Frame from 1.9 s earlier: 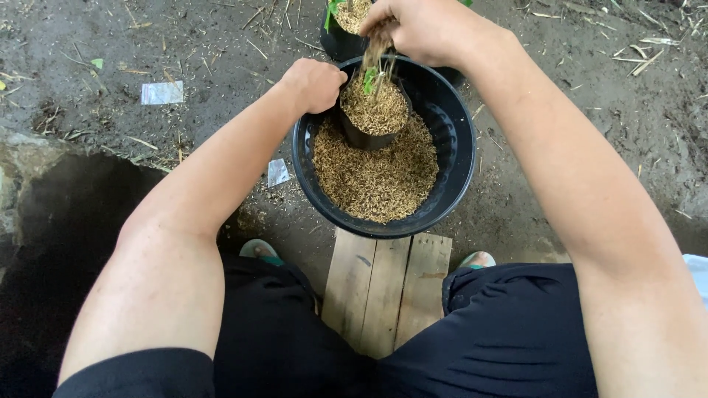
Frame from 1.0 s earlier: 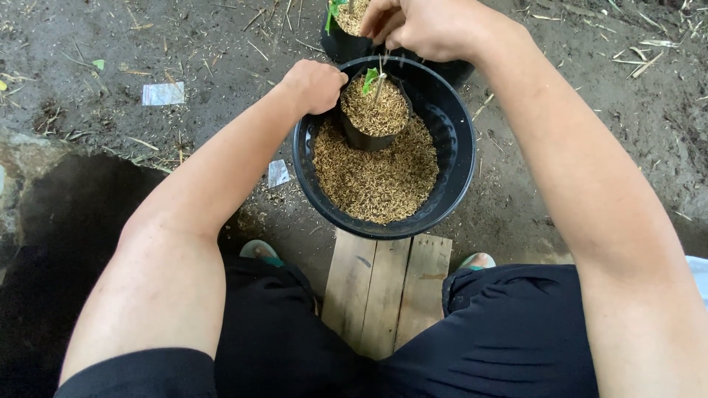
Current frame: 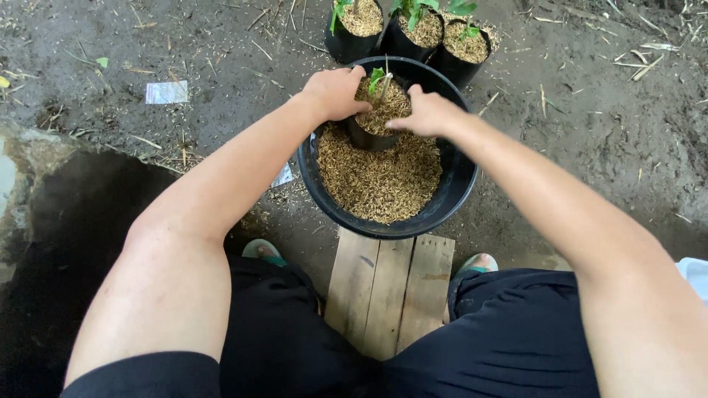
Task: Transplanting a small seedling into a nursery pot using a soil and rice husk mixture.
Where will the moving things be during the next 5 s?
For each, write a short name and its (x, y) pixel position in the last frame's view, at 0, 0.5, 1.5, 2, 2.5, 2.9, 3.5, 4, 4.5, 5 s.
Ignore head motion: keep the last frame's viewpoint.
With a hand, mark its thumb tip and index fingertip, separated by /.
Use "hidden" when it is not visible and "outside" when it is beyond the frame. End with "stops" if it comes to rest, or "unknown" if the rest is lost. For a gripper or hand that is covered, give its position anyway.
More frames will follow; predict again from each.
left hand: (373, 109)/(360, 75) (369, 92)/(362, 73) (365, 88)/(356, 75) (362, 93)/(357, 78) (376, 114)/(361, 81) (373, 127)/(362, 78) (364, 132)/(363, 80) (357, 118)/(365, 81) (361, 122)/(361, 82) (364, 97)/(366, 82)
right hand: (385, 127)/(411, 91) (401, 96)/(412, 100) (386, 83)/(414, 96) (391, 108)/(403, 108) (378, 111)/(395, 99) (376, 127)/(402, 102) (374, 126)/(409, 103) (365, 132)/(410, 96) (382, 131)/(410, 96) (408, 117)/(409, 113)

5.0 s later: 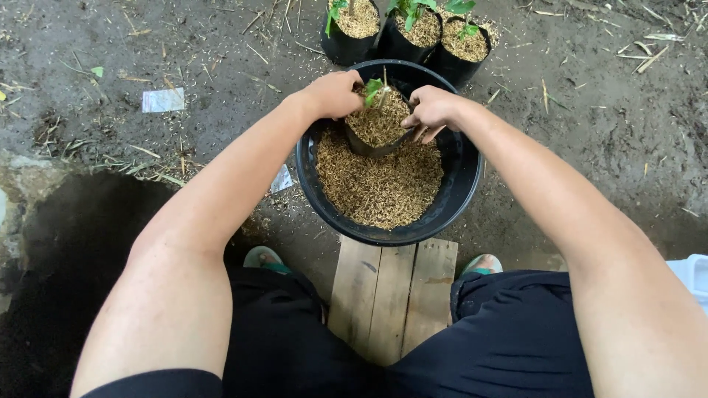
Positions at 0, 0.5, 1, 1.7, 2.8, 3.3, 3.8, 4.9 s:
left hand: (361, 102)/(362, 87) (367, 109)/(359, 92) (362, 105)/(357, 84) (350, 95)/(354, 94) (347, 102)/(357, 87) (356, 118)/(356, 83) (359, 96)/(352, 97) (374, 115)/(355, 90)
right hand: (406, 121)/(407, 117) (387, 116)/(398, 118) (382, 98)/(401, 105) (377, 87)/(401, 104) (387, 118)/(395, 125) (371, 123)/(384, 104) (382, 124)/(391, 119) (376, 123)/(385, 116)

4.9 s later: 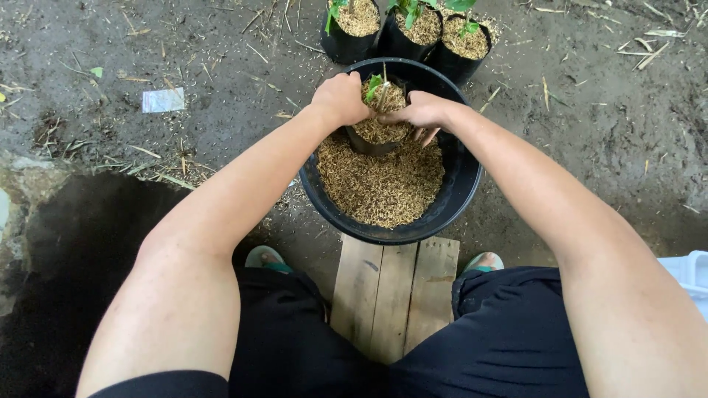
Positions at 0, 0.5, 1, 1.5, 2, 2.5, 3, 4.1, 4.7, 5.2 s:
left hand: (374, 113)/(355, 88) (380, 127)/(357, 83) (378, 136)/(357, 74) (374, 135)/(355, 84) (372, 131)/(351, 80) (367, 133)/(352, 79) (374, 112)/(349, 81) (337, 86)/(343, 84) stops
right hand: (377, 121)/(386, 113) (386, 130)/(388, 117) (398, 113)/(397, 114) (370, 206)/(341, 183) (384, 226)/(369, 199) (398, 189)/(382, 180) (401, 108)/(392, 94) (395, 53)/(375, 38) (379, 60)/(370, 56) (382, 60)/(365, 56)

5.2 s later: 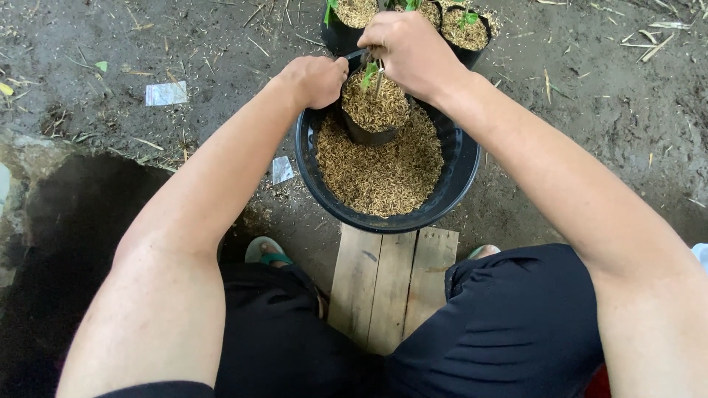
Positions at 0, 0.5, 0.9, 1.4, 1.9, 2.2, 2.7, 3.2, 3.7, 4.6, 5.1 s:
left hand: (339, 75)/(338, 74) (342, 75)/(338, 75) (342, 76)/(338, 75) (343, 75)/(338, 74) (343, 76)/(337, 75) (349, 83)/(335, 79) (344, 87)/(325, 97) (343, 80)/(325, 92) (345, 78)/(326, 90) (341, 86)/(333, 88) (345, 90)/(342, 77)
right hand: (376, 47)/(359, 43) (370, 56)/(363, 60) (358, 71)/(362, 63) (398, 62)/(354, 56) (407, 52)/(372, 49) (410, 64)/(419, 67) (394, 212)/(396, 189) (396, 182)/(384, 175) (376, 77)/(364, 71) (385, 56)/(370, 48) (403, 60)/(378, 45)

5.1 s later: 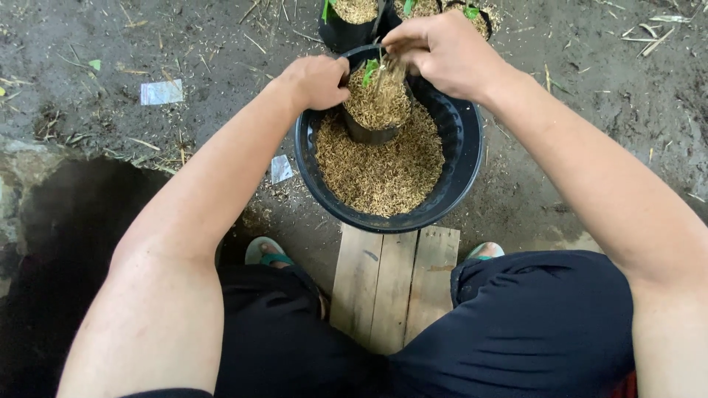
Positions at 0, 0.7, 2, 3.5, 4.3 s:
left hand: (345, 89)/(342, 76) (373, 112)/(352, 77) (365, 83)/(355, 77) (382, 124)/(355, 82) (361, 107)/(354, 78)
right hand: (405, 59)/(380, 43) (375, 129)/(414, 105) (385, 104)/(410, 91) (385, 119)/(412, 91) (393, 121)/(410, 88)

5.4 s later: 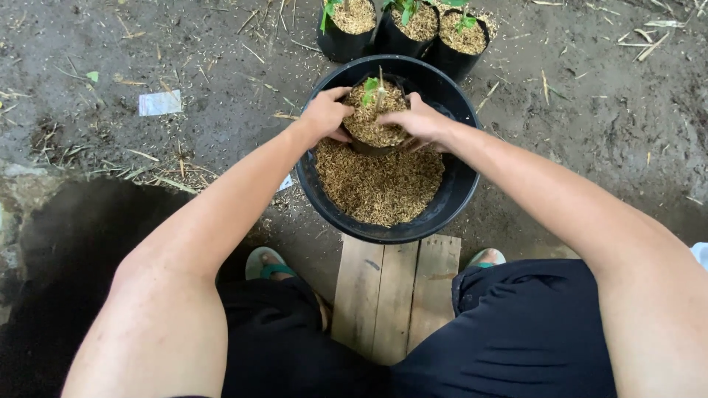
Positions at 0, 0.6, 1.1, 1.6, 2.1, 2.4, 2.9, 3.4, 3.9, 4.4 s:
left hand: (355, 109)/(355, 89) (369, 93)/(356, 89) (379, 106)/(362, 99) (377, 106)/(368, 95) (369, 102)/(363, 95) (365, 111)/(362, 94) (368, 114)/(356, 89) (361, 122)/(359, 88) (343, 114)/(338, 127) (355, 116)/(346, 128)
right hand: (370, 120)/(405, 101) (387, 103)/(406, 93) (386, 114)/(399, 97) (380, 111)/(395, 102) (379, 108)/(394, 103) (383, 115)/(399, 101) (381, 121)/(402, 101) (369, 127)/(403, 100) (367, 130)/(404, 101) (353, 123)/(403, 103)

